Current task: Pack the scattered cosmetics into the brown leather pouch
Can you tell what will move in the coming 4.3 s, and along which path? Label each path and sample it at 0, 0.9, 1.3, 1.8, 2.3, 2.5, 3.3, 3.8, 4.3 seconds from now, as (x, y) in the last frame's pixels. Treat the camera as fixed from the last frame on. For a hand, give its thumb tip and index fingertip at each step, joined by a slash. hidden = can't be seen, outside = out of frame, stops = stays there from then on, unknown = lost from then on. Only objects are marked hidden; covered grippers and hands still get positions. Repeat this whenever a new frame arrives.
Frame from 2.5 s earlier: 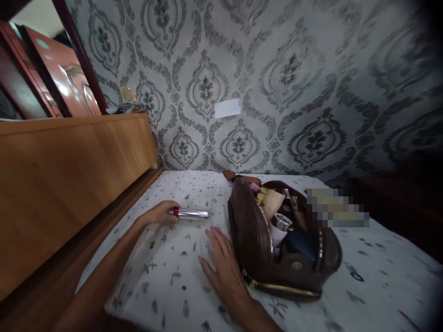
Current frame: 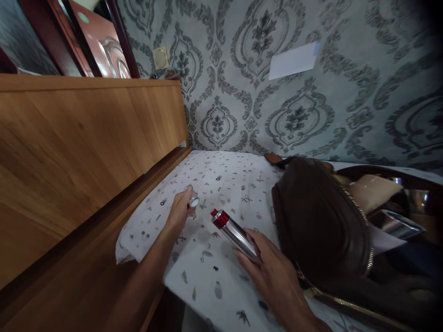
small silver bottle cap: (194, 201) (201, 214) (195, 201) (202, 199) (209, 206) stops
left hand: (194, 186)/(194, 204) (219, 219)/(222, 210) (192, 185)/(202, 193) (197, 186)/(206, 197) (210, 196)/(212, 204) (213, 199)/(214, 203) (215, 202)/(220, 197) (212, 201)/(218, 193) (212, 202)/(216, 198)

